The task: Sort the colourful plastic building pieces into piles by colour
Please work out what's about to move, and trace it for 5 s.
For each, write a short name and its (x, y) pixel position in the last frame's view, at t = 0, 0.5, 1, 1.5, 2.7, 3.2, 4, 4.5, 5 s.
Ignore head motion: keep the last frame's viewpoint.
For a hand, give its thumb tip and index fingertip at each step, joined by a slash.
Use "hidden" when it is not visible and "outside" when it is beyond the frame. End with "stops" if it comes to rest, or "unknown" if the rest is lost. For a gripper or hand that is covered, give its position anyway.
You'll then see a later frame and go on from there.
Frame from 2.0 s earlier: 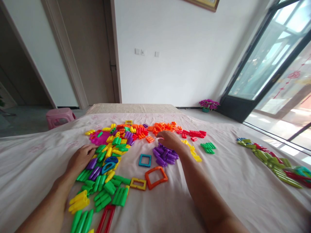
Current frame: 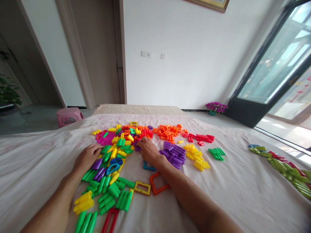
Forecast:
purple tube piece: (138, 148) (138, 148) (138, 142) (143, 149) (141, 154) (142, 154) hidden hidden hidden
right hand: (141, 149)/(138, 147) (140, 150)/(140, 149) (142, 145)/(142, 144) (148, 152)/(142, 145) (147, 152)/(142, 146) (143, 157)/(141, 153) (145, 153)/(140, 147) (142, 155)/(136, 149) (143, 154)/(138, 145)

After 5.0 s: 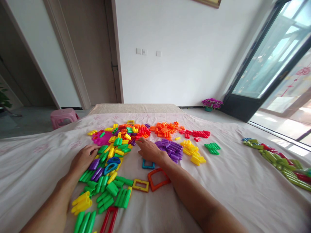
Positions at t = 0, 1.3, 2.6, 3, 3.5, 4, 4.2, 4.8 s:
red tube piece: (139, 138) (139, 138) (139, 138) (139, 143) (142, 141) (188, 134) hidden hidden
right hand: (140, 152)/(135, 144) (142, 150)/(141, 149) (142, 146)/(136, 139) (140, 147)/(136, 144) (145, 143)/(140, 138) (189, 127)/(190, 122) (179, 127)/(177, 123) (132, 157)/(128, 151)

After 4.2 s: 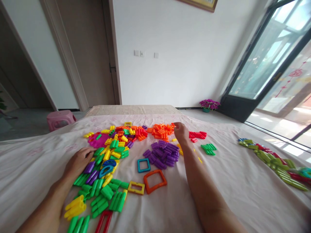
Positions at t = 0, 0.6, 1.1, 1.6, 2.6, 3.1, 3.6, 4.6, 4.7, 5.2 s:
green tube piece: (120, 150) (120, 150) (128, 150) (160, 133) (193, 145) stops
green tube piece: (124, 154) (126, 155) (130, 155) (135, 145) (135, 145) (134, 150) (151, 133) hidden hidden hidden
right hand: (175, 128)/(173, 125) (128, 159)/(125, 153) (134, 156)/(132, 154) (160, 134)/(159, 133) (153, 147)/(148, 143) (136, 150)/(134, 148) (153, 131)/(150, 129) (170, 129)/(166, 127) (159, 133)/(155, 132) (129, 167)/(125, 162)

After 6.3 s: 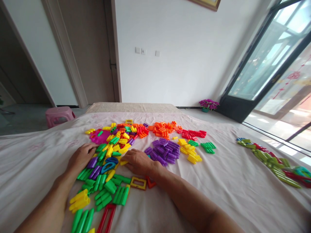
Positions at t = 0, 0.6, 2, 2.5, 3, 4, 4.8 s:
orange square frame: (151, 182) (151, 182) (151, 182) (151, 182) (151, 182) (151, 182) (159, 176)
yellow tube piece: (124, 162) (124, 162) (166, 130) (182, 144) hidden hidden hidden
green triple tube piece: (83, 221) (83, 221) (83, 221) (83, 221) (83, 221) (83, 221) (91, 217)
yellow single tube piece: (92, 230) (92, 230) (92, 230) (92, 230) hidden hidden outside
left hand: (95, 148)/(98, 147) (95, 148)/(98, 147) (95, 149)/(98, 147) (94, 148)/(97, 147) (94, 149)/(97, 148) (94, 149)/(97, 147) (106, 227)/(110, 181)
right hand: (125, 166)/(121, 163) (125, 166)/(121, 163) (166, 133)/(165, 134) unknown

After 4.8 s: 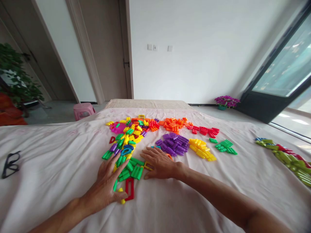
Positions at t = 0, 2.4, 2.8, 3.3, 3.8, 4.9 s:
orange square frame: (169, 157) (156, 157) stops
yellow rectangular frame: (148, 166) (144, 157) stops
yellow single tube piece: (122, 196) (125, 167) stops
left hand: (126, 195)/(128, 162) (110, 138)/(110, 137) (110, 138)/(110, 137) (143, 146)/(145, 141) (145, 146)/(147, 140) (104, 132)/(102, 128)
right hand: (145, 181)/(139, 157) (157, 140)/(152, 137) (144, 151)/(142, 152) (151, 144)/(150, 144) (149, 144)/(147, 142) (201, 126)/(199, 123)

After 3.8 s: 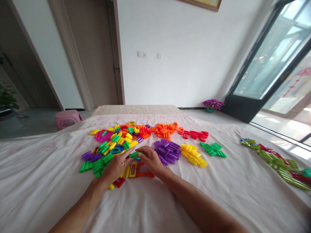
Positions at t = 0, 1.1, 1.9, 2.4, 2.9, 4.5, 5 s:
green tube piece: hidden (119, 161) (137, 150) (206, 144) hidden hidden hidden
green tube piece: hidden hidden hidden hidden (107, 172) (171, 140) (202, 145)
left hand: (133, 157)/(137, 149) (86, 144)/(84, 139) (90, 148)/(92, 147) (91, 149)/(92, 148) (93, 149)/(95, 146) unknown
right hand: (138, 155)/(135, 152) (191, 131)/(188, 128) (137, 148)/(138, 153) (209, 141)/(207, 141) (142, 153)/(138, 152) (172, 139)/(172, 136) (202, 139)/(199, 135)

